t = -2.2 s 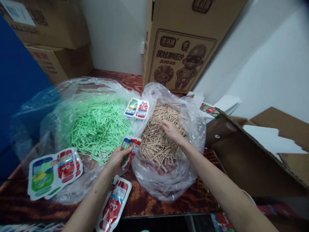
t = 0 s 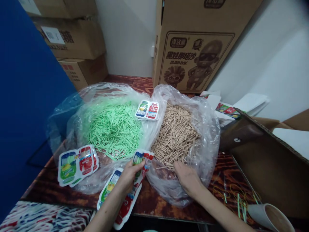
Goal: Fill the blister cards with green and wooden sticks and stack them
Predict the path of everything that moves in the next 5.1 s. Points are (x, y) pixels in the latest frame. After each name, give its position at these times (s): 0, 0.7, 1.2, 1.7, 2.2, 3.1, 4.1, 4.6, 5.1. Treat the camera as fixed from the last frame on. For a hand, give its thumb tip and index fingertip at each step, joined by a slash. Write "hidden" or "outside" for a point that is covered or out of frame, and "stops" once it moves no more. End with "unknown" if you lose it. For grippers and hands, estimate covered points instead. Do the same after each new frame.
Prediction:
green and red printed blister card: (142, 164) (148, 157) (146, 159) (155, 165) (130, 163) (128, 169) (133, 176) (135, 176) (137, 178)
bunch of wooden sticks: (171, 166) (167, 162) (174, 168) (168, 190) (162, 169) (161, 170) (159, 166) (163, 156) (162, 151)
left hand: (147, 162)/(147, 160) (154, 154)/(153, 151) (152, 156)/(151, 154) (160, 164)/(157, 165) (136, 160)/(137, 157) (132, 167)/(131, 166) (136, 171)/(136, 173) (138, 172)/(138, 176) (137, 173)/(139, 174)
right hand: (177, 170)/(175, 171) (165, 160)/(167, 165) (168, 162)/(170, 163) (157, 176)/(156, 177) (159, 168)/(157, 170) (155, 169)/(152, 172) (155, 164)/(152, 168) (161, 155)/(159, 157) (162, 147)/(161, 151)

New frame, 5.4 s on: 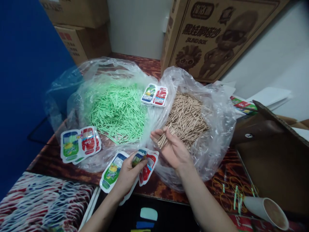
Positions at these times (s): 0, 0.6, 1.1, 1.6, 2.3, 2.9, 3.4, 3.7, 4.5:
green and red printed blister card: (146, 164) (143, 158) (74, 152) (75, 141) stops
bunch of wooden sticks: (164, 139) (151, 148) hidden hidden hidden hidden hidden hidden hidden
bunch of green sticks: hidden hidden hidden hidden hidden (142, 137) (146, 121) (137, 136) (152, 132)
left hand: (147, 161)/(147, 161) (142, 156)/(142, 154) (68, 146)/(67, 143) (75, 141)/(65, 134) (106, 142)/(107, 138) (132, 158)/(138, 155) (133, 159)/(138, 155) (130, 135)/(131, 127) (145, 156)/(142, 157)
right hand: (166, 129)/(163, 131) (156, 146)/(151, 143) (145, 150)/(143, 152) (140, 130)/(142, 130) (141, 132)/(145, 126) (141, 134)/(142, 136) (144, 120)/(144, 121) (136, 130)/(139, 136) (149, 132)/(150, 135)

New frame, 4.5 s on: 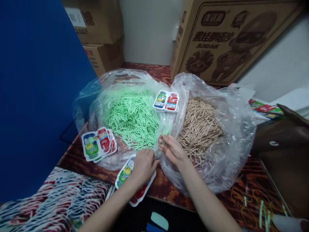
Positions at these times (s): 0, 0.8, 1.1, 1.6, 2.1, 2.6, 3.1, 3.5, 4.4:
green and red printed blister card: (134, 180) (134, 180) (134, 180) (134, 180) (134, 180) (134, 179) (130, 176) (126, 180) (154, 181)
bunch of green sticks: (165, 135) (156, 162) (152, 171) (157, 165) (159, 168) (159, 168) (159, 167) (159, 167) (167, 145)
left hand: (157, 159)/(154, 160) (153, 148)/(150, 139) (158, 149)/(160, 147) (131, 160)/(133, 158) (132, 171)/(127, 164) (128, 165)/(123, 169) (125, 165)/(124, 169) (122, 165)/(124, 159) (148, 164)/(152, 168)
right hand: (162, 135)/(163, 138) (153, 160)/(153, 163) (149, 170)/(148, 170) (153, 166)/(150, 168) (153, 167)/(149, 168) (153, 166)/(148, 168) (153, 166)/(149, 168) (154, 166)/(149, 168) (169, 138)/(169, 139)

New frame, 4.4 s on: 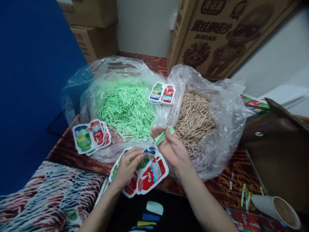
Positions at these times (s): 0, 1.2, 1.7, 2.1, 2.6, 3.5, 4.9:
green and red printed blister card: (150, 170) (162, 157) (176, 154) (162, 144) (162, 145) (163, 146) (186, 127)
bunch of wooden sticks: hidden hidden hidden hidden (182, 123) (187, 137) (177, 148)
left hand: (145, 155)/(148, 158) (153, 159)/(154, 159) (170, 152)/(165, 157) (160, 144)/(158, 146) (161, 146)/(158, 147) (162, 147)/(158, 148) (183, 128)/(181, 127)
right hand: (166, 129)/(166, 129) (162, 155)/(163, 164) (175, 130)/(173, 133) (172, 130)/(171, 129) (182, 124)/(181, 128) (181, 130)/(184, 132) (176, 148)/(176, 154)

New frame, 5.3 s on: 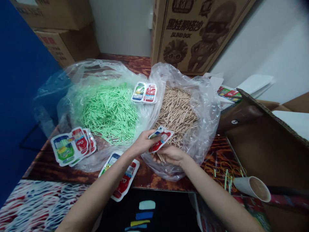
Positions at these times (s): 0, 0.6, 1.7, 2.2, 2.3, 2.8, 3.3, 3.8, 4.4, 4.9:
green and red printed blister card: (160, 138) (125, 140) (122, 149) (124, 153) (125, 153) (128, 155) (134, 157) (140, 159) (140, 157) (133, 158)
bunch of wooden sticks: (160, 155) (160, 150) (157, 152) (156, 152) (157, 152) (164, 142) (172, 130) (149, 137) (147, 143) hidden
left hand: (164, 139)/(163, 141) (133, 139)/(130, 135) (127, 148)/(124, 145) (129, 150)/(127, 152) (129, 150)/(127, 152) (132, 152)/(131, 153) (136, 154)/(136, 156) (143, 157)/(142, 159) (142, 157)/(141, 156) (133, 153)/(135, 153)
right hand: (154, 150)/(153, 150) (153, 151)/(151, 147) (150, 152)/(147, 153) (150, 152)/(147, 153) (150, 152)/(147, 154) (168, 145)/(162, 145) (169, 129)/(169, 131) (152, 122)/(151, 132) (140, 145)/(139, 149) (140, 151)/(135, 154)

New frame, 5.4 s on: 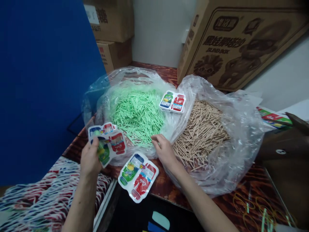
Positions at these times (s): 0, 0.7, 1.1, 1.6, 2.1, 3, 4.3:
green and red printed blister card: (109, 147) (101, 137) stops
bunch of green sticks: hidden hidden (160, 127) (163, 131) (156, 137) (176, 147) (180, 164)
left hand: (98, 136)/(102, 137) (97, 133)/(85, 127) (130, 134)/(129, 130) (157, 121)/(158, 124) (159, 123)/(157, 122) (173, 139)/(172, 140) (136, 166)/(134, 160)
right hand: (154, 141)/(150, 140) (157, 132)/(157, 134) (158, 124)/(160, 126) (159, 127)/(161, 129) (157, 139)/(155, 140) (172, 149)/(173, 153) (175, 162)/(171, 162)

